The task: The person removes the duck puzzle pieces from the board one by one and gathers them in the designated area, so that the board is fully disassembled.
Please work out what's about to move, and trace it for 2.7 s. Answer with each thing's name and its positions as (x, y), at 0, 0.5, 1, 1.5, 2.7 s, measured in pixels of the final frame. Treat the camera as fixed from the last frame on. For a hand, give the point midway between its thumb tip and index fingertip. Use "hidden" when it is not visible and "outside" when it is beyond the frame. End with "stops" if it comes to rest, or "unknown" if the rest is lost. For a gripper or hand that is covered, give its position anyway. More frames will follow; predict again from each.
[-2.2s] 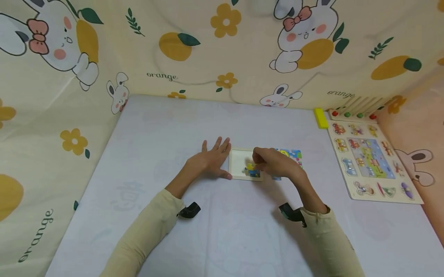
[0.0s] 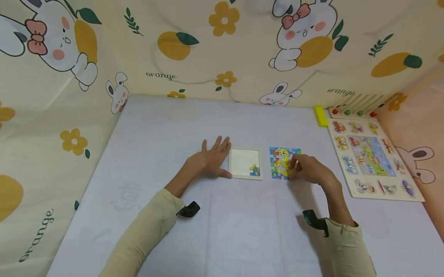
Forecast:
blue and green corner puzzle piece: (255, 171) (255, 171) (255, 171) (254, 170) (304, 176)
right hand: (293, 173) (276, 165) (259, 169) (260, 169) (308, 171)

